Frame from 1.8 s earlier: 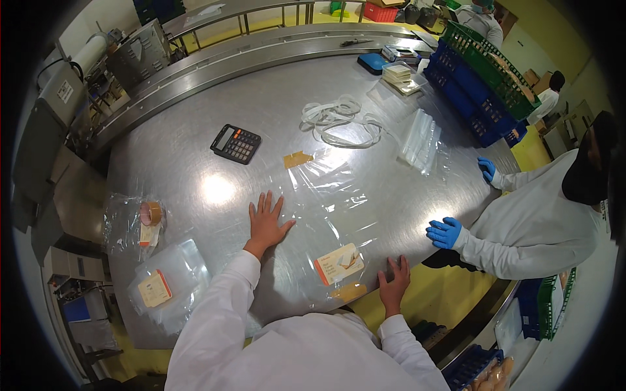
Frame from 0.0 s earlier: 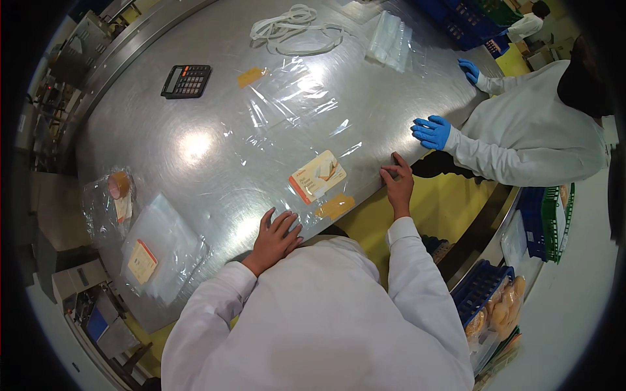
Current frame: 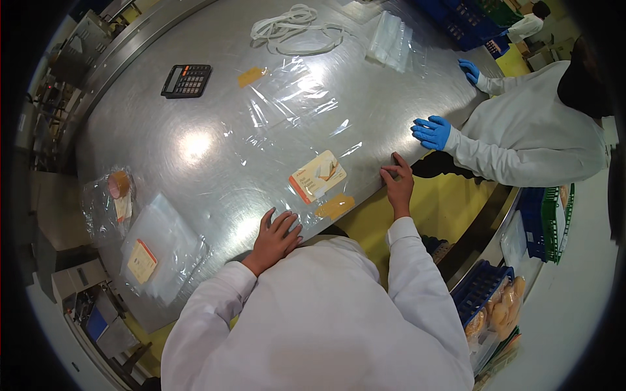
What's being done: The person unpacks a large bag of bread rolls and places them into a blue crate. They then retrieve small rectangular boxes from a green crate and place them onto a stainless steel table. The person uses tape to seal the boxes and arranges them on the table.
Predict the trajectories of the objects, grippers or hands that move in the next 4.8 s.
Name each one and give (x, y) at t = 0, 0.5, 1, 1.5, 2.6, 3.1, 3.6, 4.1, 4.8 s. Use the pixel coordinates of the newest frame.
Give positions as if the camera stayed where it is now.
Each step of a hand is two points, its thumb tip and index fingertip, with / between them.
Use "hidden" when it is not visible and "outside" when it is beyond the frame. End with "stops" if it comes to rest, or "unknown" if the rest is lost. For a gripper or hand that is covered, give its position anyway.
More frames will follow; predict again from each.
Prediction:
clear tub of green labels: hidden hidden hidden hidden (507, 364) (519, 362) (537, 354) (516, 354) (490, 385)
clear tub of pale yellow labels: hidden hidden hidden hidden (478, 380) (478, 380) (478, 380) (472, 381) outside
left hand: (300, 239)/(299, 227) (299, 239)/(300, 227) (297, 238)/(299, 226) (295, 229)/(292, 226) (502, 361)/(509, 341) (517, 350)/(514, 348) (534, 333)/(531, 333) (514, 323)/(510, 319) (491, 371)/(484, 368)
right hand: (381, 173)/(384, 168) (383, 171)/(385, 168) (397, 177)/(399, 177) (366, 300)/(367, 288) outside outside (467, 386)/(470, 388) (470, 372)/(475, 368) outside

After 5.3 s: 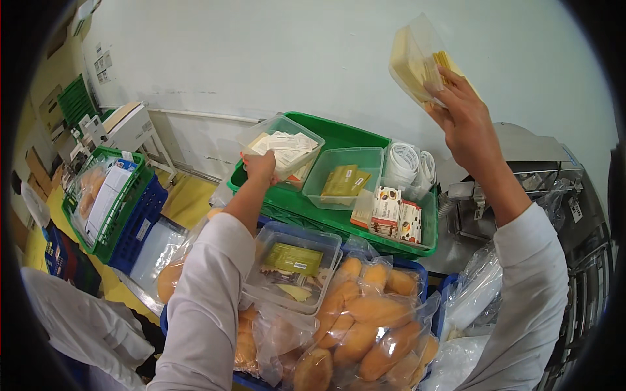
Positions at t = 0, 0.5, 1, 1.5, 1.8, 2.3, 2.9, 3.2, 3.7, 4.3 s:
clear tub of pale yellow labels: (426, 66) (438, 78) (456, 87) (446, 91) (444, 95) (419, 80) (199, 327) hidden hidden hidden
small clear tub of white labels: (284, 147) (322, 134) (333, 140) (333, 140) (333, 140) (333, 140) hidden hidden hidden hidden
clear tub of orange-edged bread labels: (298, 174) (298, 174) (282, 159) (279, 157) (273, 161) (233, 153) (152, 384) outside outside hidden
left hand: (269, 151)/(254, 158) (321, 134)/(315, 139) (273, 159)/(258, 168) (267, 167)/(250, 170) (250, 163)/(238, 166) (207, 172)/(206, 167) outside outside unknown
right hand: (435, 107)/(429, 90) (452, 118)/(447, 98) (467, 125)/(463, 105) (452, 132)/(450, 112) (445, 134)/(444, 115) (424, 128)/(418, 108) (317, 305)/(287, 303) outside unknown

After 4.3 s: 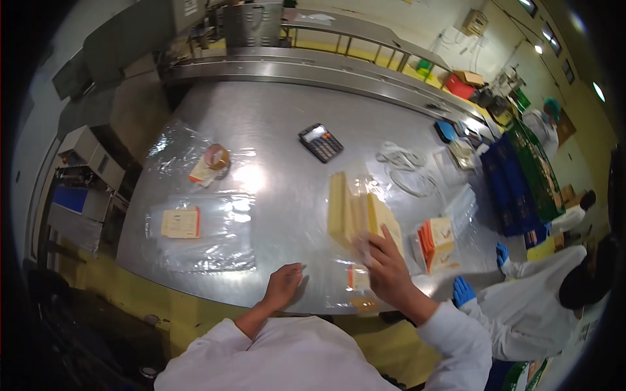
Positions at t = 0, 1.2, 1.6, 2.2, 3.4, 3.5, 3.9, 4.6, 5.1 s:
clear tub of pale yellow labels: (362, 215) (259, 162) stops
orange-edged bread label sticker: hidden hidden (442, 253) (448, 260) (321, 243) (321, 246) (327, 249) (340, 266) (345, 255)
left hand: (301, 275)/(300, 265) (270, 211)/(266, 195) (310, 258)/(311, 246) (331, 282)/(341, 267) (347, 259)/(346, 253) (346, 260)/(345, 254) (347, 264)/(346, 257) (352, 278)/(348, 273) (358, 275)/(355, 269)
right hand: (367, 267)/(359, 256) (423, 256)/(426, 255) (433, 255)/(433, 259) (453, 263)/(453, 266) (353, 263)/(350, 260) (352, 264)/(350, 261) (350, 267)/(348, 265) (352, 278)/(350, 279) (356, 279)/(355, 277)

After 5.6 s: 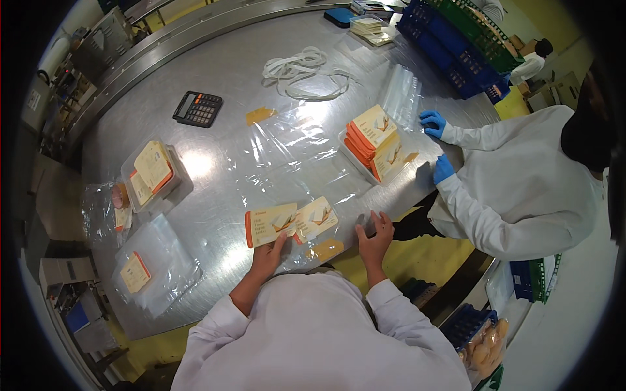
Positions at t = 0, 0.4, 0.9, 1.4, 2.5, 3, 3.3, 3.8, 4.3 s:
orange-edged bread label sticker: (271, 224) (283, 232) (263, 214) (321, 240) (270, 252) (270, 259) (269, 264) (268, 264) (259, 231)
left hand: (284, 234)/(286, 228) (293, 244)/(290, 222) (281, 221)/(283, 214) (315, 248)/(320, 232) (273, 260)/(276, 245) (274, 264)/(277, 249) (273, 268)/(278, 254) (271, 268)/(276, 253) (271, 247)/(282, 244)
right hand: (357, 226)/(366, 215) (352, 220)/(356, 214) (347, 236)/(353, 221) (374, 222)/(376, 216) (372, 216)/(375, 210) (373, 216)/(375, 211) (374, 216)/(375, 211) (374, 217)/(376, 211) (296, 256)/(294, 251)

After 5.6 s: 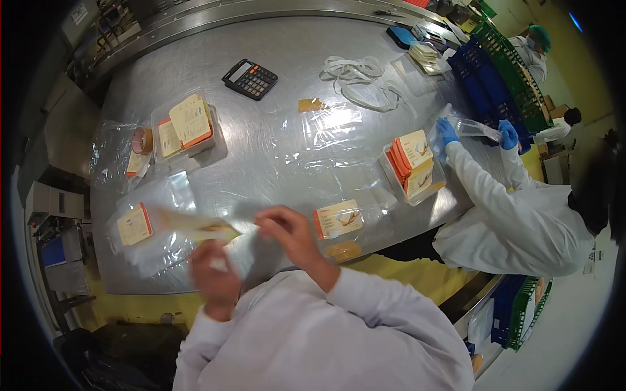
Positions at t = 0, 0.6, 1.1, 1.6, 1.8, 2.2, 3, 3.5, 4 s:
orange-edged bread label sticker: (201, 223) (364, 202) (379, 198) (389, 197) (390, 197) (384, 195) (346, 214) (339, 219) (338, 219)
left hand: (198, 255)/(193, 252) (321, 249)/(311, 215) stops
right hand: (267, 220)/(266, 210) (381, 210)/(383, 207) (388, 208)/(390, 204) (396, 208)/(397, 205) (398, 208)/(399, 205) (390, 205)/(390, 202) (364, 214)/(368, 210) (359, 216)/(362, 213) (358, 217)/(361, 214)

